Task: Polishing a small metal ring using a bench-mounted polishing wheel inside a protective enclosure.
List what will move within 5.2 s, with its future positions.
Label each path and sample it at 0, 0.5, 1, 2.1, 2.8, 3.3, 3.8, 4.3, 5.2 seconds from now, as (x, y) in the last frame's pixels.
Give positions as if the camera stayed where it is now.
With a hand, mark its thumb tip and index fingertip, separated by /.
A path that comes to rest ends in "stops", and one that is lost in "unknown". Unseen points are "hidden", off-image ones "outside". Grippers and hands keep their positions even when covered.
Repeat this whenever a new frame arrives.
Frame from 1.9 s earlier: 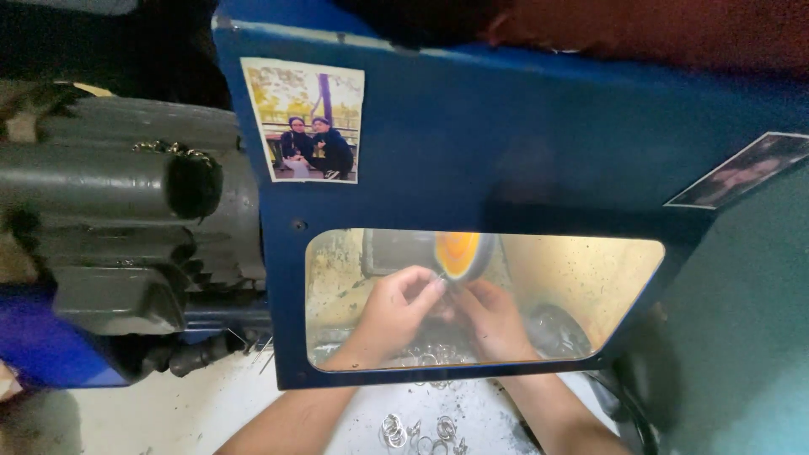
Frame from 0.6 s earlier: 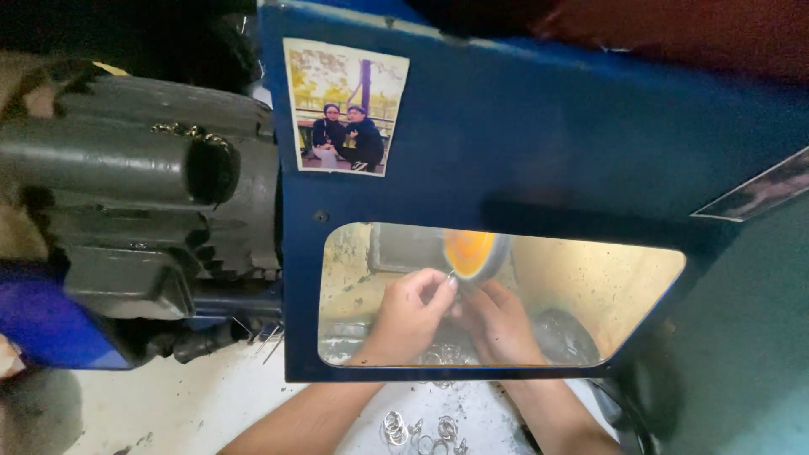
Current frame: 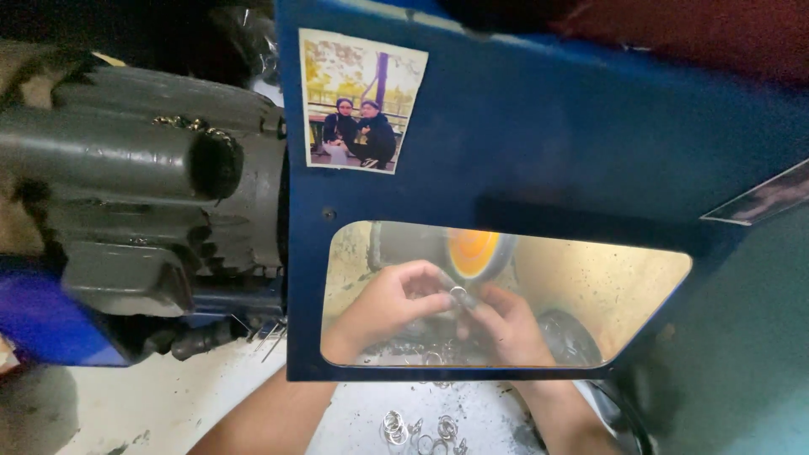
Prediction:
small silver ring: (458, 294) (439, 283) (432, 268) (418, 266) (423, 271) (434, 279) (451, 290) (456, 283) (462, 295)
green polishing compound bar: hidden hidden hidden (472, 297) (475, 295) (445, 299) hidden hidden hidden
left hand: (455, 298)/(455, 290) (447, 293)/(440, 272) (436, 281)/(429, 255) (421, 277)/(416, 257) (430, 281)/(421, 260) (441, 285)/(433, 266) (457, 304)/(454, 283) (470, 285)/(462, 280) (465, 301)/(462, 296)
right hand: (464, 299)/(452, 301) (444, 304)/(444, 279) (453, 300)/(454, 265) (449, 311)/(462, 277) (454, 295)/(470, 269) (439, 314)/(447, 287) (455, 300)/(454, 288) (458, 290)/(452, 289) (465, 297)/(458, 301)

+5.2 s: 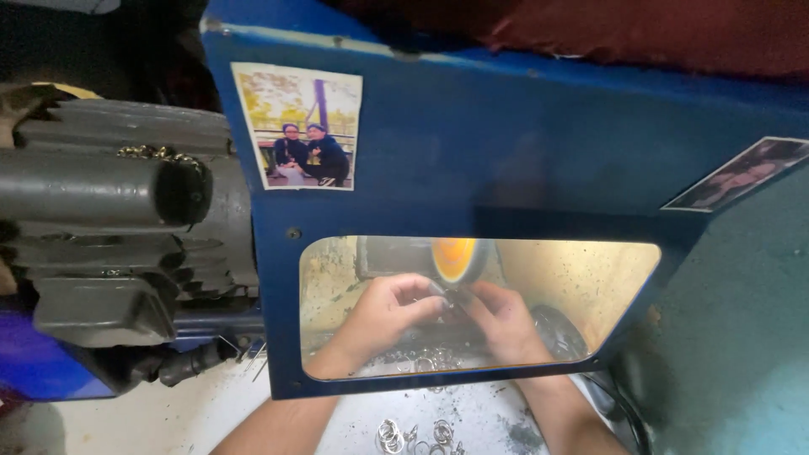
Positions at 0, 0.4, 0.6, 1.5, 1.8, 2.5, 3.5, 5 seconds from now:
small silver ring: (449, 297) (443, 282) (439, 281) (440, 281) (446, 290) (450, 296) (452, 312) (449, 309)
left hand: (451, 303)/(449, 298) (442, 285)/(446, 290) (442, 286)/(445, 290) (444, 286)/(444, 288) (450, 295)/(452, 304) (449, 300)/(450, 306) (453, 313)/(448, 310) (445, 305)/(450, 304)
right hand: (453, 299)/(446, 303) (450, 287)/(438, 285) (449, 287)/(437, 282) (441, 287)/(439, 285) (454, 297)/(446, 292) (450, 311)/(448, 301) (448, 322)/(447, 307) (450, 312)/(445, 300)

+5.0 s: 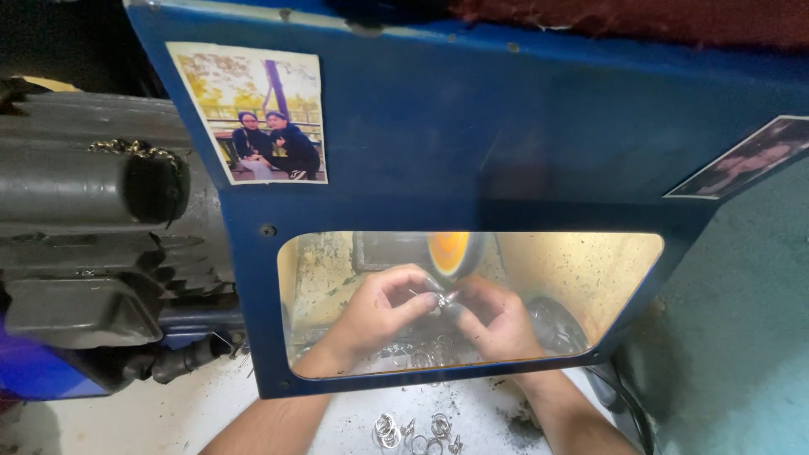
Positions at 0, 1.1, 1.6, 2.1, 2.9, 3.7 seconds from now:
small silver ring: (444, 301) (448, 300) (448, 298) (438, 277) (441, 296) (448, 284)
left hand: (439, 297)/(444, 296) (443, 296)/(453, 297) (442, 299)/(442, 294) (437, 279)/(442, 278) (435, 295)/(438, 299) (442, 285)/(447, 285)
right hand: (445, 304)/(440, 292) (446, 310)/(452, 306) (456, 300)/(455, 292) (442, 282)/(439, 279) (440, 305)/(445, 301) (449, 290)/(455, 275)

